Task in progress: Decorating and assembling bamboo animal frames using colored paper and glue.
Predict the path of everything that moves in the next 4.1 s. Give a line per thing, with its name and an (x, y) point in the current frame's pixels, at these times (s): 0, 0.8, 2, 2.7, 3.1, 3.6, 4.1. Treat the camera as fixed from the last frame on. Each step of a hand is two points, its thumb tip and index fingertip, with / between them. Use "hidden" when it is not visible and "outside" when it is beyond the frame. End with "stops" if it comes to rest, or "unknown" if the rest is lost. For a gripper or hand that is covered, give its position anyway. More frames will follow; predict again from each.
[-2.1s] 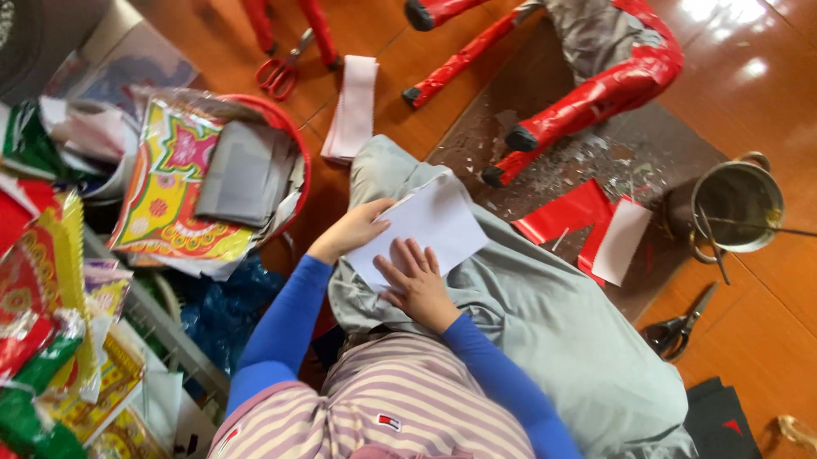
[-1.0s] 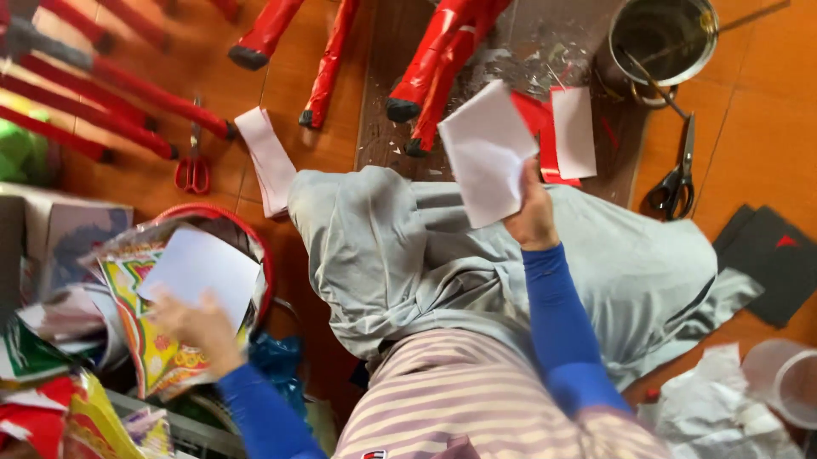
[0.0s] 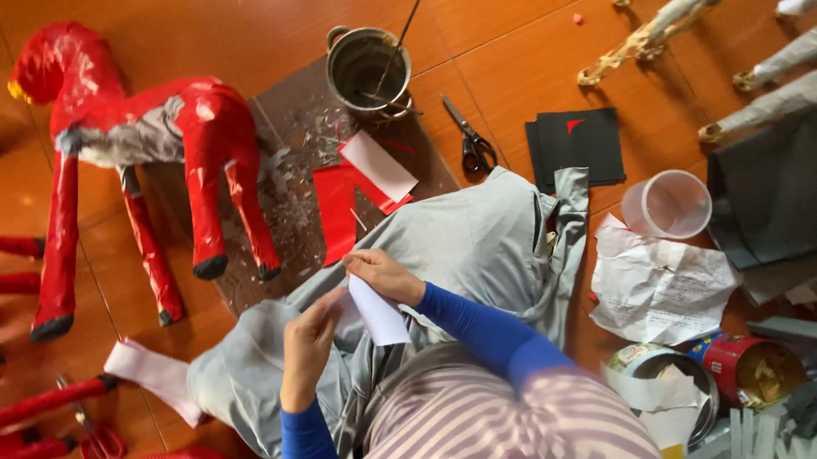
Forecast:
red paper horse: (151, 125) (151, 125) (151, 125) (151, 125) (188, 160) (193, 157) (195, 148)
folded white paper: (373, 310) (343, 279) (223, 358) (209, 308) (255, 210) (261, 212) (263, 211)
left hand: (336, 309)/(338, 293) (333, 296)/(328, 281) (226, 347)/(230, 344) (217, 296)/(219, 285) (261, 209)/(246, 197) (271, 210)/(272, 209) (271, 208)/(260, 189)
right hand: (345, 261)/(349, 278) (346, 258)/(352, 251) (257, 264)/(213, 227) (289, 260)/(235, 252) (294, 203)/(274, 210) (290, 202)/(274, 208) (288, 213)/(278, 205)

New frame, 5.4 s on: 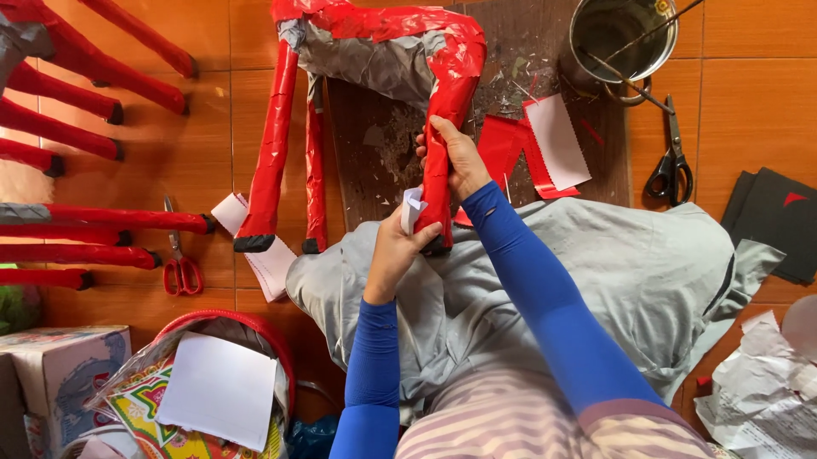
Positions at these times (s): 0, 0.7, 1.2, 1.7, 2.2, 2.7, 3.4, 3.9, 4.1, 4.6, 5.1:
red paper horse: (380, 51) (367, 42) (303, 160) (342, 169) (357, 151) (342, 159) (314, 109) (318, 90) stops
folded white paper: (412, 209) (310, 244) (324, 244) (424, 210) hidden hidden hidden hidden hidden hidden hidden
red paper strip with white back: (499, 150) (499, 150) (499, 150) (499, 150) (499, 150) (499, 150) (499, 150) (499, 150) (499, 150) (499, 150) (490, 191)
left hand: (441, 225)/(427, 191) (322, 239)/(324, 236) (327, 257)/(311, 247) (409, 224)/(412, 205) (427, 196)/(427, 192) (410, 190)/(413, 182) (324, 248)/(323, 250) (330, 239)/(329, 243) (333, 236)/(332, 239) (331, 235)/(330, 236) (465, 238)/(463, 202)
right hand: (436, 116)/(426, 129) (426, 203)/(410, 161) (549, 230)/(537, 162) (536, 235)/(523, 186) (532, 226)/(515, 180) (524, 235)/(512, 184) (425, 171)/(433, 138) (454, 193)/(452, 187) (551, 174)/(559, 178) (570, 162)/(578, 160) (484, 225)/(482, 220)

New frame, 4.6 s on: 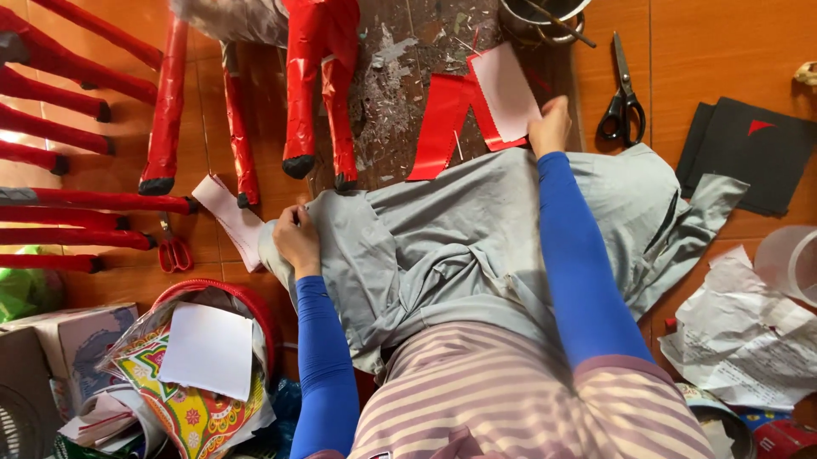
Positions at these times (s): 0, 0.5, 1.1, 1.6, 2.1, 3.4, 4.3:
red paper strip with white back: (440, 125) (439, 140) (420, 149) (416, 150) (418, 155) stops
short glue brush stick: (562, 23) (562, 23) (552, 18) (527, 40) (419, 154) (438, 164) (394, 136)
left hand: (301, 206)/(301, 208) (428, 194)/(420, 158) (421, 169)/(426, 164) (416, 168)/(423, 163) (416, 173)/(420, 168) (412, 179)/(420, 176) (412, 181)/(423, 178)
right hand: (536, 115)/(544, 113) (447, 181)/(445, 177) (577, 56)/(566, 28) (537, 75)/(524, 77) (466, 171)/(451, 153) (492, 197)/(470, 181) (438, 167)/(422, 153)

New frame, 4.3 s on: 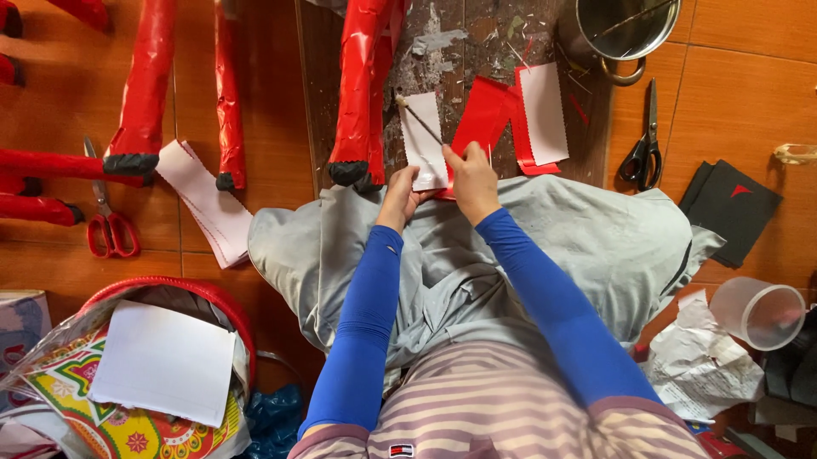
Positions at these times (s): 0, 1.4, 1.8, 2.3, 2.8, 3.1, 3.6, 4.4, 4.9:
red paper horse: (357, 45) outside outside outside outside outside outside outside outside
red paper strip with white back: (423, 140) (444, 138) (457, 217) (457, 174) (422, 27) (427, 10) (422, 21) (431, 17) outside
short glue brush stick: (424, 125) (634, 45) stops
left hand: (415, 167)/(425, 165) (322, 98)/(284, 36) (307, 37)/outside (405, 170)/(371, 120) (399, 67)/outside (408, 11)/outside (402, 13)/outside (425, 73)/outside (424, 66)/outside
right hand: (458, 165)/(443, 146) (474, 160)/(473, 155) (483, 230)/(481, 223) (476, 116)/(478, 113) outside outside outside (449, 103)/(430, 77) (436, 78)/(432, 52)

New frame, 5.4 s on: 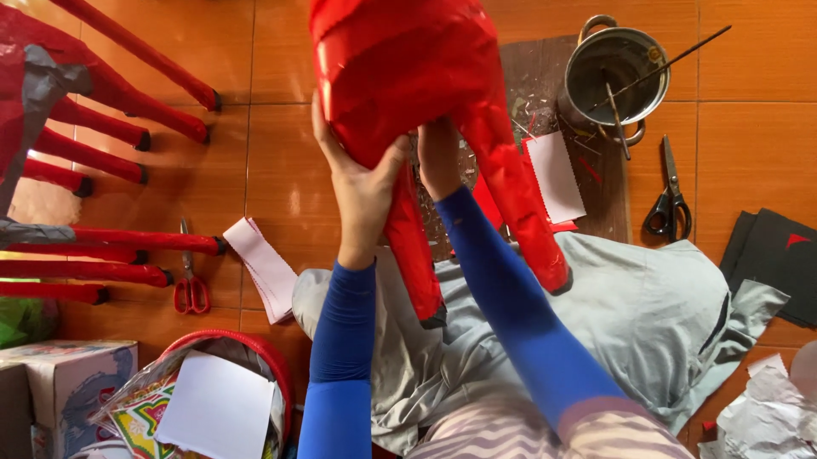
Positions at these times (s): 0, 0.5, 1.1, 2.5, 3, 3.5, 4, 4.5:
red paper horse: (408, 64) (384, 62) (371, 70) (556, 71) (473, 116) (458, 125) (463, 110) (451, 92)
red paper strip with white back: (411, 96) (391, 94) (375, 97) hidden hidden hidden hidden hidden
left hand: (407, 144)/(320, 95) (390, 138)/(307, 101) (375, 137)/(301, 112) (390, 216)/(363, 202) (409, 235)/(392, 222) (414, 238)/(395, 222) (401, 223)/(367, 181) (368, 174)/(369, 158)
right hand: (420, 119)/(416, 113) (395, 101)/(395, 95) (390, 99)/(387, 90) (524, 241)/(537, 200) (519, 205)/(522, 197) (530, 221)/(534, 197) (524, 220)/(538, 198) (512, 192)/(526, 176)

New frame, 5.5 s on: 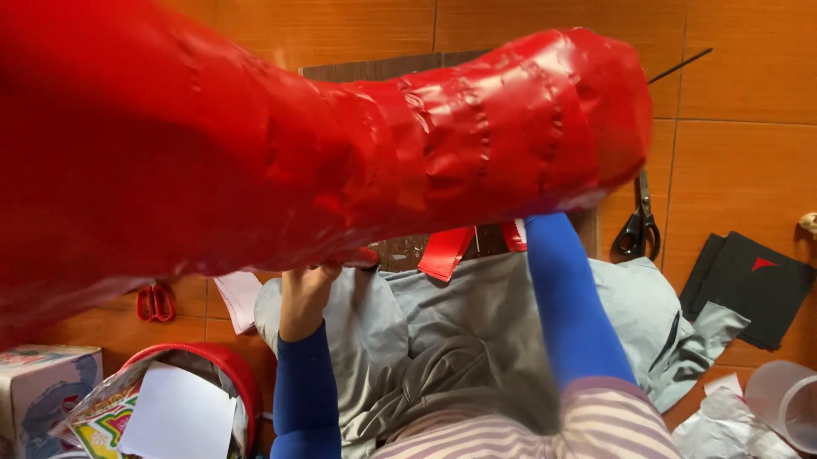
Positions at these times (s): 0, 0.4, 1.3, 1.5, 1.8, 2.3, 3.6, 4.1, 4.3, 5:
red paper horse: (383, 153) (402, 131) (144, 92) (177, 78) (211, 63) (247, 47) hidden hidden hidden hidden
left hand: (334, 248)/(336, 226) (332, 232)/(335, 210) (104, 61)/(108, 65) unknown
right hand: (535, 176)/(540, 158) (546, 179)/(544, 171) (387, 237)/(388, 216) (384, 232)/(385, 211) (389, 226)/(389, 205) (396, 227)/(396, 205) (375, 417)/(356, 397) (380, 458)/(357, 444) (473, 368)/(452, 339) outside

